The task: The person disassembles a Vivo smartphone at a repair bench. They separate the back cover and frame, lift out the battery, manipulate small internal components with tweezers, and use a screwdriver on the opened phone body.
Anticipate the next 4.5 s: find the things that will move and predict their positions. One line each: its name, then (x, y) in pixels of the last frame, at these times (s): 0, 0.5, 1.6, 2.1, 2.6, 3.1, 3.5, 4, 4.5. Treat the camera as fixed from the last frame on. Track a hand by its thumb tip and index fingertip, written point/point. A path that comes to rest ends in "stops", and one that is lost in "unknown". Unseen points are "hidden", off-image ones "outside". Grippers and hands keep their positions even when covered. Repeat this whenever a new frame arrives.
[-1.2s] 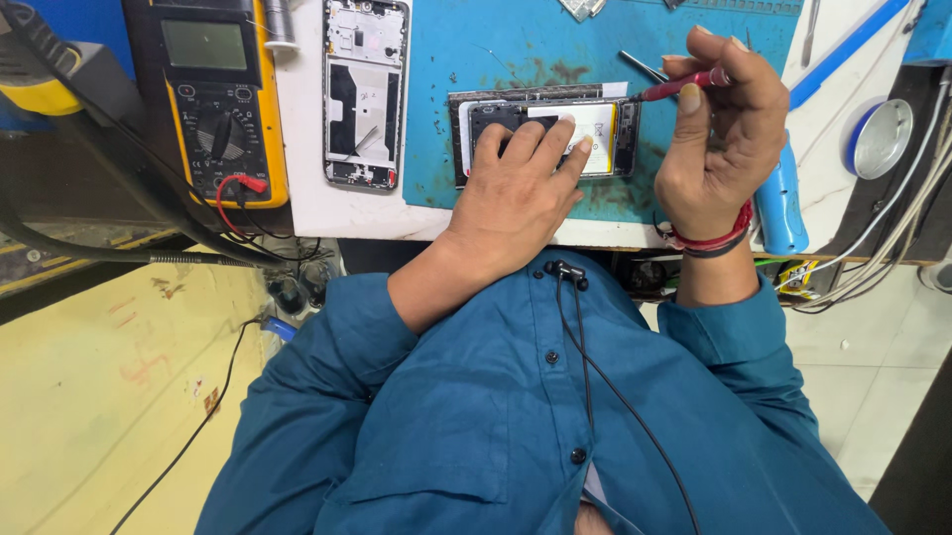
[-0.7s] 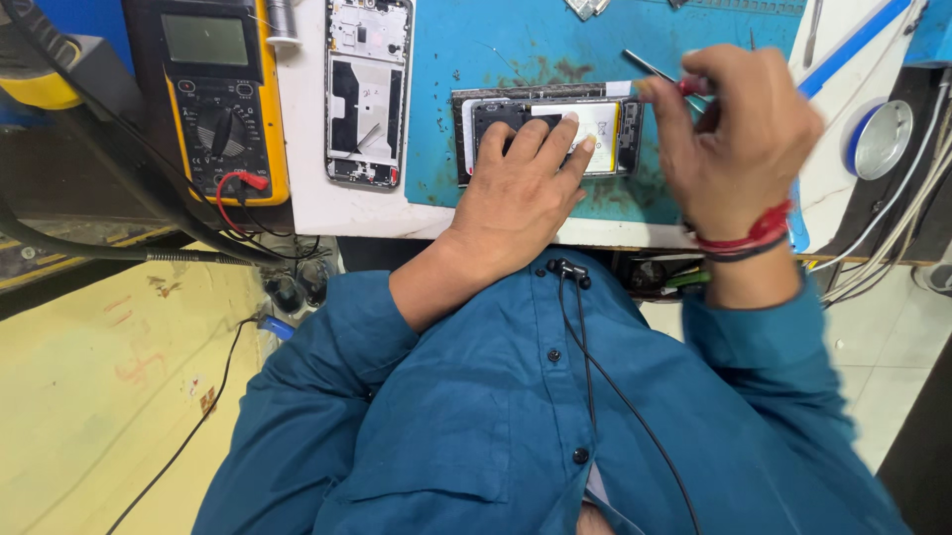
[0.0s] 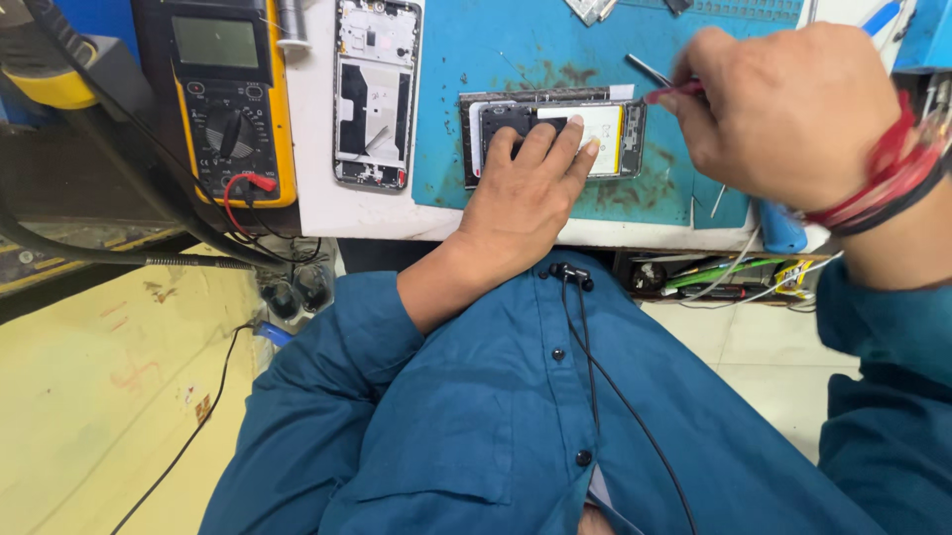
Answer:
red precision screwdriver: (684, 89) (682, 88) (521, 32) (623, 92) (654, 143) (705, 137) (703, 136) (677, 143) (679, 141)
left hand: (561, 191)/(587, 139) (561, 189)/(587, 137) (469, 127)/(449, 95) (532, 120)/(530, 105) (583, 162)/(583, 138) (586, 196)/(592, 156) (591, 197)/(596, 157) (582, 197)/(589, 154) (579, 206)/(586, 155)
right hand: (667, 96)/(727, 95) (665, 88)/(711, 93) (526, 35)/(542, 1) (639, 94)/(684, 67) (665, 146)/(714, 103) (707, 134)/(732, 100) (693, 128)/(712, 106) (673, 147)/(721, 143) (687, 137)/(715, 133)

